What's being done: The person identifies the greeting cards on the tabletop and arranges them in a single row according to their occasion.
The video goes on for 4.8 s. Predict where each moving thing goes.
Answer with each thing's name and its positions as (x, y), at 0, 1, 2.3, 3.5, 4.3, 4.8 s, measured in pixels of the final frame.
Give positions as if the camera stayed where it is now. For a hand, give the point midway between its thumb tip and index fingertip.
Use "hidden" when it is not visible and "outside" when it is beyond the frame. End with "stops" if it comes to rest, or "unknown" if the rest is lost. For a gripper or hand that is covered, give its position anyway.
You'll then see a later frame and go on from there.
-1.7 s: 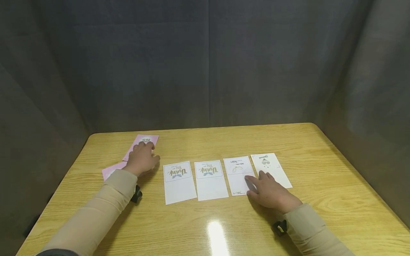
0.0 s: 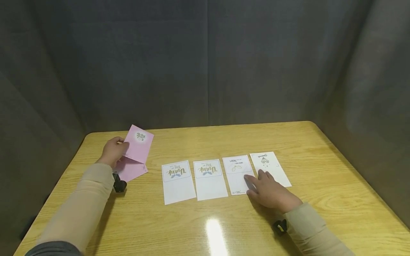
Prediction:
pink greeting card with gold lettering: (138, 144) (141, 156) (139, 154) (139, 147) (144, 158) (143, 176)
left hand: (133, 142) (138, 154) (129, 158) (132, 147) (137, 166) (135, 183)

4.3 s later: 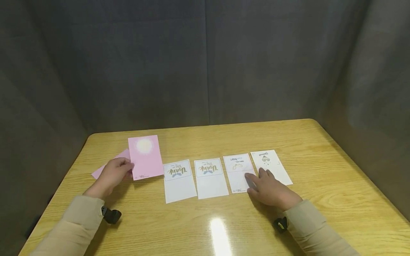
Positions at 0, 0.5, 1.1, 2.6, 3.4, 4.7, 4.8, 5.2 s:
pink greeting card with gold lettering: (145, 157) (145, 175) (147, 184) stops
pink greeting card with gold lettering: (115, 161) (115, 161) (115, 161) (115, 161) (117, 168) (105, 155) (107, 150) (105, 151)
left hand: (139, 165) (136, 182) (136, 190) (160, 170) (120, 164) (98, 156) (97, 155) (90, 150)

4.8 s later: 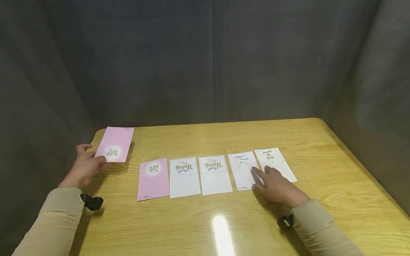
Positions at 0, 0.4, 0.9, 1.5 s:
pink greeting card with gold lettering: (115, 144) (114, 145) (115, 159) (109, 180)
left hand: (105, 150) (98, 144) (102, 145) (120, 154)

